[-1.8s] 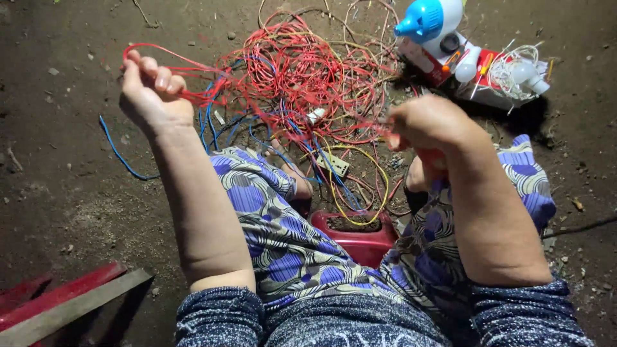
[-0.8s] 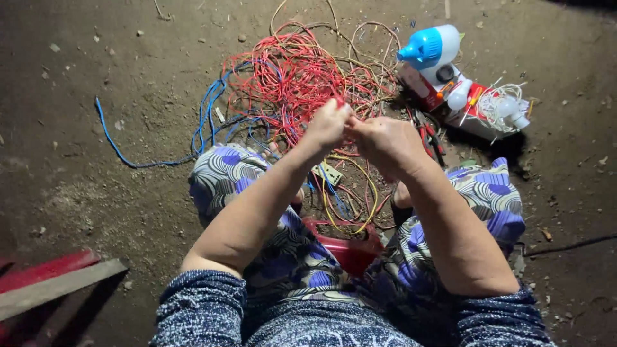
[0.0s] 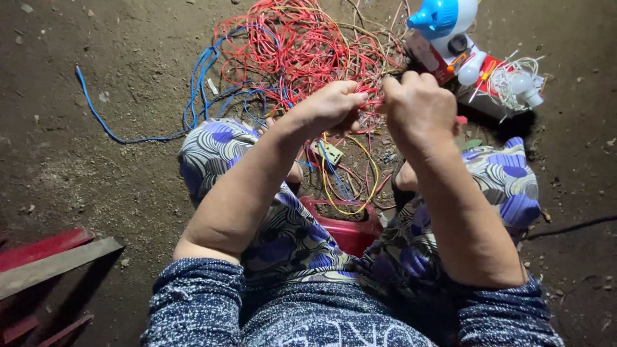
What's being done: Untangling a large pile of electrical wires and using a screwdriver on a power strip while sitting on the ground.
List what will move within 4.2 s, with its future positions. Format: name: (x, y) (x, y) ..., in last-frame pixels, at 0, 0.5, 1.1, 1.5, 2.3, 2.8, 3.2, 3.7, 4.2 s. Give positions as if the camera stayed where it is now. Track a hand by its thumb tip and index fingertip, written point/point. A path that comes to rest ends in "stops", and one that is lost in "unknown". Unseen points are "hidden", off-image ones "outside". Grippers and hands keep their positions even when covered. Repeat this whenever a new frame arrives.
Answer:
red electrical wire coil: (369, 101) (367, 73) (231, 38) (211, 52) (142, 56) (230, 5) (368, 72) (352, 60) (311, 48)
red cloth rag: (424, 130) (418, 107) (380, 136) (351, 8) (397, 165) (375, 131) (394, 105) (419, 120) (396, 136)
left hand: (367, 94)/(363, 107) (329, 66)/(333, 79) outside (141, 4)/outside (28, 32)/(31, 17) (269, 20)/(269, 15) (373, 61)/(373, 74) (354, 52)/(359, 69) (313, 32)/(319, 50)
right hand: (391, 97)/(395, 96) (426, 89)/(430, 91) (388, 88)/(385, 101) (323, 46)/(346, 11) (372, 145)/(369, 141) (350, 106)/(340, 101) (387, 68)/(380, 60) (407, 92)/(412, 53) (373, 104)/(382, 83)

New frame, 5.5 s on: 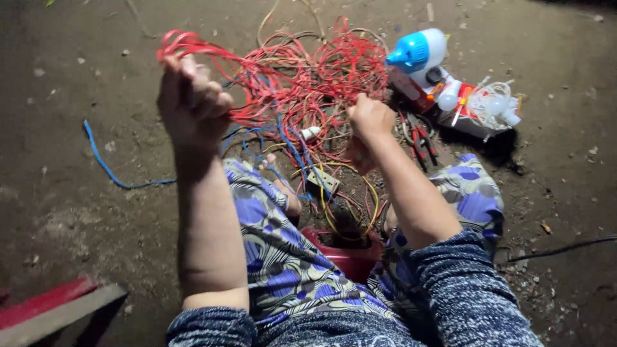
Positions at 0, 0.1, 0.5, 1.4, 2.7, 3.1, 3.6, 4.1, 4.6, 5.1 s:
red electrical wire coil: (227, 72) (222, 73) (195, 110) (367, 99) (495, 46) (529, 39) (524, 39) (515, 90) (546, 61) (407, 73)
red cloth rag: (359, 154) (362, 145) (360, 126) (363, 176) (452, 113) (480, 88) (484, 125) (458, 187) (485, 142) (413, 147)
left hand: (166, 63)/(184, 75) (163, 67)/(184, 81) (158, 66)/(181, 73) (357, 123)/(371, 114) (220, 56)/(238, 56) (297, 157)/(309, 155) (377, 140)/(362, 113) (411, 119)/(420, 112) (346, 83)/(350, 94) (372, 108)/(368, 49)
right hand: (356, 108)/(363, 108) (363, 104)/(364, 101) (375, 88)/(371, 84) (335, 154)/(350, 111) (542, 71)/(527, 78) (607, 82)/(575, 82) outside/(599, 105) (593, 172)/(595, 149) (586, 100)/(565, 99) (445, 89)/(436, 94)

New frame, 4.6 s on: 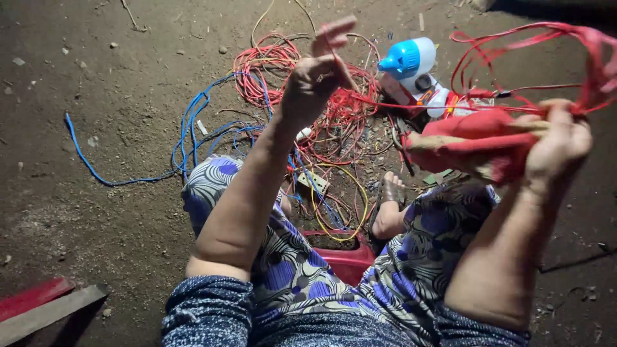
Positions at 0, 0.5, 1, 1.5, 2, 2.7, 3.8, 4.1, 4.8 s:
red electrical wire coil: (530, 67) (404, 74) (525, 47) (584, 78) (553, 53) (564, 74) (422, 119) (406, 188) (351, 153)
red cloth rag: (472, 145) (407, 146) (455, 107) (510, 116) (473, 124) (497, 122) (448, 192) (457, 222) (398, 107)
left hand: (349, 79)/(351, 91) (371, 105)/(370, 49) (243, 39)/(260, 43) (142, 21)/(161, 24) (213, 80)/(211, 83) (354, 174)/(353, 158) (372, 202)/(401, 173) (416, 186)/(423, 173) (364, 115)/(365, 118)
right hand: (562, 107)/(544, 106) (437, 92)/(429, 97) (550, 84)/(533, 84) (615, 119)/(590, 113) (584, 103)/(560, 99) (612, 99)/(583, 97) (450, 142)/(444, 134) (439, 176)/(431, 155) (425, 110)/(423, 57)

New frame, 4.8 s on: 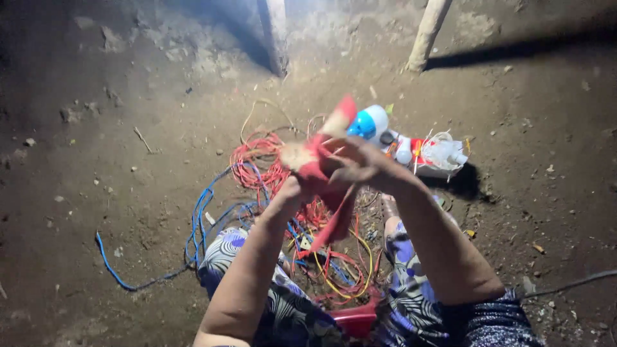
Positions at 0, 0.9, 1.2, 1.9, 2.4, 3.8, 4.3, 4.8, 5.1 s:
red electrical wire coil: (313, 207) (277, 154) (255, 161) (239, 162) (251, 174) (293, 175) (294, 183) (297, 177) (299, 177)
red cloth rag: (326, 169) (320, 155) (312, 184) (331, 176) (305, 221) (309, 200) (309, 180) (328, 176) (322, 173)
left hand: (316, 175)/(318, 177) (230, 144)/(244, 157) (187, 140)/(195, 145) (179, 154)/(190, 167) (191, 148)/(203, 160) (292, 160)/(295, 168) (301, 161)/(301, 173) (295, 164)/(297, 177) (295, 166)/(301, 176)
right hand: (346, 166)/(331, 131) (309, 155)/(315, 146) (316, 173)/(309, 166) (340, 173)/(313, 163) (306, 216)/(287, 208) (308, 193)/(301, 174) (309, 166)/(303, 156) (319, 168)/(314, 149) (318, 163)/(317, 153)

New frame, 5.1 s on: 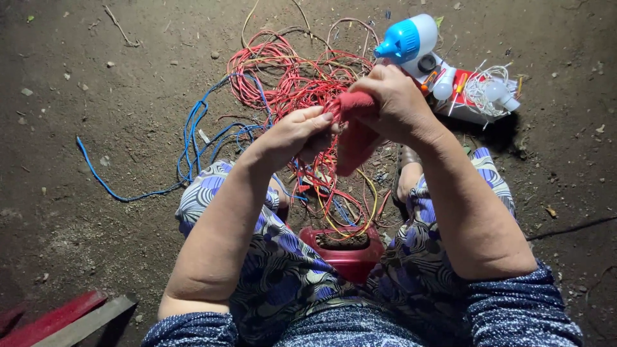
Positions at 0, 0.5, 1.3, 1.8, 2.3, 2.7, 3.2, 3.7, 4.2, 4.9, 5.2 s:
red electrical wire coil: (328, 130) (310, 117) (293, 150) (125, 75) (238, 105) (275, 105) (232, 96) (317, 120) (321, 118) (215, 81) (191, 97)
red cloth rag: (357, 127) (336, 131) (366, 186) (356, 211) (330, 149) (355, 167) (339, 188) (331, 154) (359, 121) (404, 88) (424, 48)
left hand: (326, 116)/(331, 129) (312, 118)/(318, 119) (221, 110)/(242, 123) outside (191, 62)/(194, 67) (251, 61)/(252, 69) (193, 47)/(204, 48) (330, 121)/(320, 121) (337, 116)/(323, 133) (104, 82)/(122, 92) (119, 55)/(132, 55)
right hand: (353, 114)/(355, 99) (345, 122)/(328, 55) (361, 187)/(355, 171) (357, 201)/(351, 196) (340, 172)/(350, 154) (353, 172)/(357, 167) (347, 189)/(349, 185) (336, 152)/(333, 124) (359, 121)/(364, 96) (420, 61)/(424, 66) (454, 61)/(454, 46)

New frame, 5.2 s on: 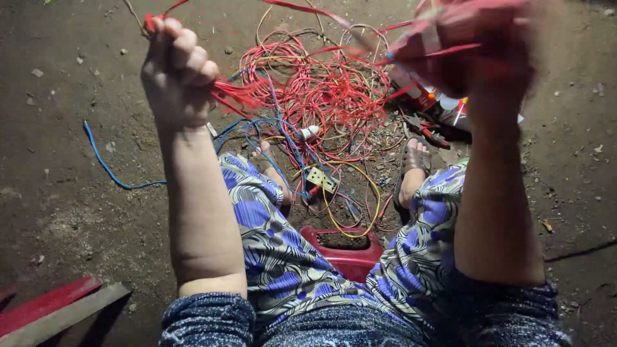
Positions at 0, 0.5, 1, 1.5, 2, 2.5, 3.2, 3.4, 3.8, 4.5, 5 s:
red electrical wire coil: (222, 77) (236, 80) (233, 82) (168, 80) (250, 91) (263, 79) (317, 91) (309, 88) (286, 73) (151, 102) (127, 117)
red cloth rag: (448, 48) (402, 94) (423, 67) (450, 84) (367, 138) (367, 124) (440, 118) (414, 134) (394, 143) (562, 67) (523, 120)
left hand: (154, 31)/(167, 33) (190, 30)/(203, 36) (187, 26)/(198, 31) (75, 68)/(71, 78) (199, 39)/(206, 33) (281, 60)/(285, 61) (333, 93)/(327, 96) (324, 90)/(318, 88) (287, 68)/(288, 51) (84, 66)/(98, 62) (80, 72)/(87, 80)
right hand: (476, 62)/(478, 47) (408, 90)/(405, 93) (433, 59)/(441, 48) (466, 73)/(470, 63) (377, 136)/(380, 137) (375, 122)/(375, 105) (470, 117)/(444, 88) (438, 124)/(399, 75) (410, 128)/(381, 113) (607, 76)/(602, 64) (551, 109)/(561, 83)

